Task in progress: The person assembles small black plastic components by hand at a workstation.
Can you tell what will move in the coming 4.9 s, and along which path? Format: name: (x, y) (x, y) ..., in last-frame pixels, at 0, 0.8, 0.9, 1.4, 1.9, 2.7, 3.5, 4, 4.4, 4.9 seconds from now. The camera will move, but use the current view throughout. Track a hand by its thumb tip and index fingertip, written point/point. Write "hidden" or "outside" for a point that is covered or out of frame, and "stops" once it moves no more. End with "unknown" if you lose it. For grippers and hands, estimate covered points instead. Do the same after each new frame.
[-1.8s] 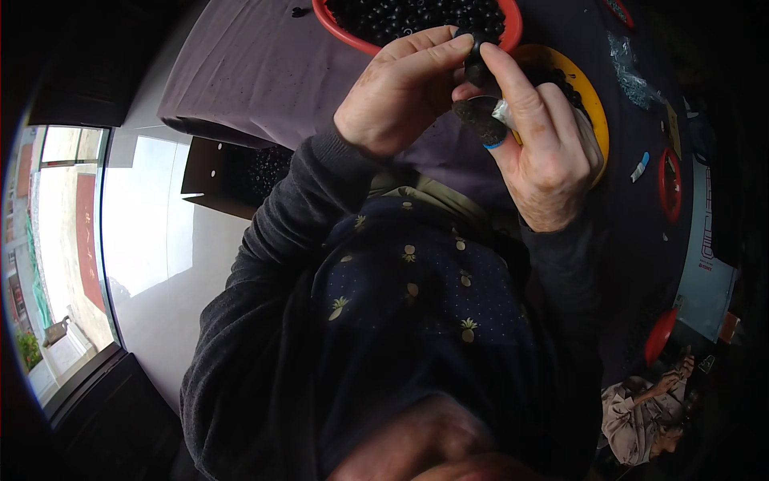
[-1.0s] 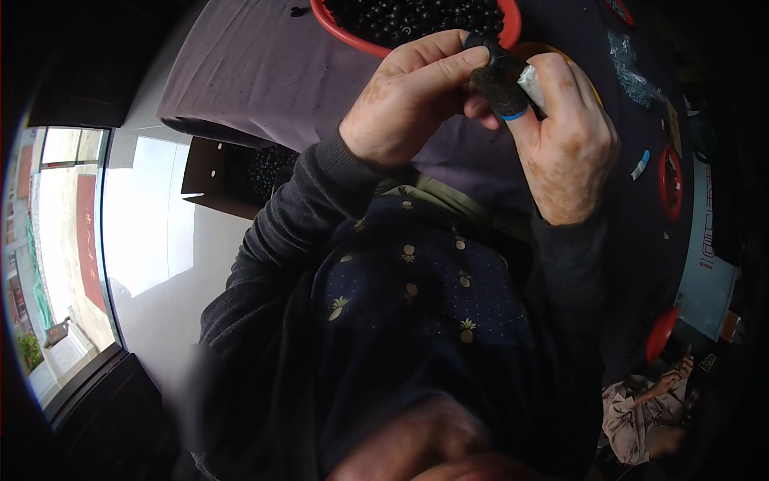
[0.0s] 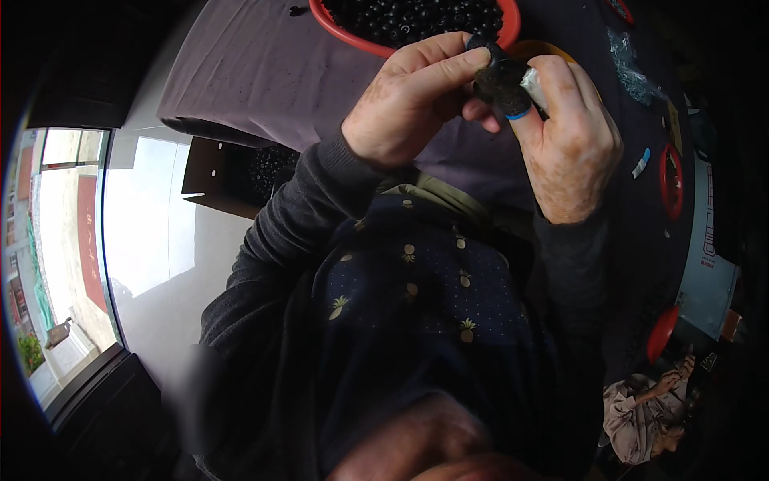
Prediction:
small knife with tape-wrapped handle: (531, 83) (534, 85) (532, 85) (534, 83) (533, 85) (553, 79) (552, 114) (496, 183) (499, 179) (492, 178)
black plastic elbow piece: (487, 52) (488, 55) (488, 55) (488, 53) (488, 54) (492, 54) (505, 77) hidden hidden hidden
left hand: (477, 52)/(513, 59) (478, 55)/(513, 65) (478, 55)/(513, 65) (476, 51)/(514, 63) (479, 53)/(515, 67) (479, 56)/(514, 57) (491, 68)/(520, 79) (543, 114)/(544, 89) (491, 22)/(497, 10) (455, 25)/(460, 14)
right hand: (508, 87)/(531, 68) (503, 87)/(533, 68) (501, 88)/(531, 68) (502, 87)/(531, 64) (501, 93)/(529, 71) (521, 79)/(524, 63) (519, 115)/(519, 102) (485, 190)/(486, 183) stops

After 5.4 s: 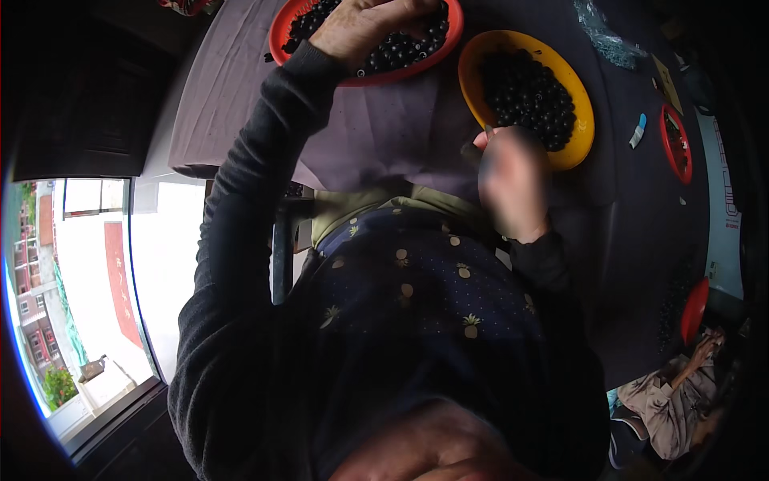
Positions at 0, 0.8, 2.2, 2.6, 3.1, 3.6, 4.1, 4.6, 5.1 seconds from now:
small knife with tape-wrapped handle: (489, 135) (461, 84) (424, 91) (434, 76) (464, 56) (476, 72) (511, 129) (528, 144) (515, 152)
black plastic elbow piece: hidden (414, 76) (394, 75) (398, 74) (402, 82) (416, 84) (472, 92) hidden hidden
left hand: (418, 5)/(429, 9) (401, 81)/(435, 80) (370, 87)/(413, 80) (370, 82)/(417, 80) (379, 83)/(427, 76) (404, 85)/(432, 92) (479, 110)/(472, 87) (470, 42)/(465, 24) (392, 29)/(396, 14)
right hand: (470, 154)/(472, 146) (440, 100)/(426, 65) (406, 110)/(421, 81) (405, 107)/(430, 68) (432, 79)/(441, 54) (437, 87)/(436, 72) (481, 131)/(485, 126) (499, 149)/(508, 143) (486, 153)/(496, 145)

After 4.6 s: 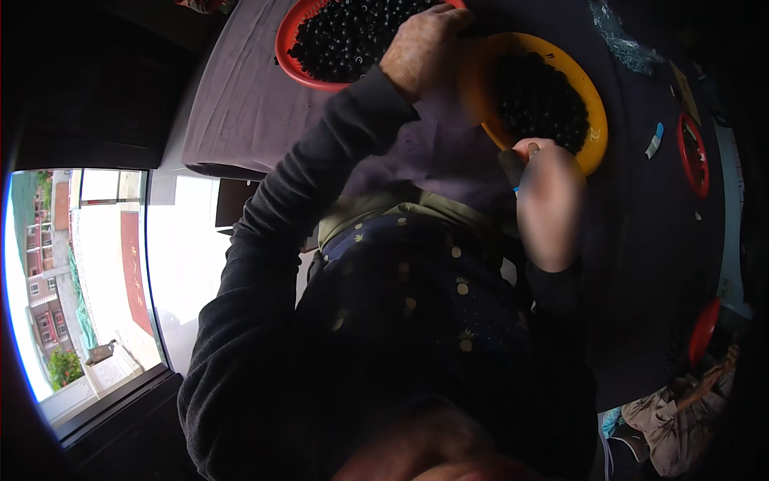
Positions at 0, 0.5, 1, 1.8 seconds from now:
small knife with tape-wrapped handle: (533, 153) (520, 161) (502, 134) (424, 83)
left hand: (476, 46)/(471, 28) (401, 33)/(405, 18) (403, 24)/(400, 14) (374, 93)/(408, 66)
right hand: (503, 157)/(513, 152) (490, 161)/(500, 154) (479, 138)/(485, 131) (392, 103)/(422, 80)

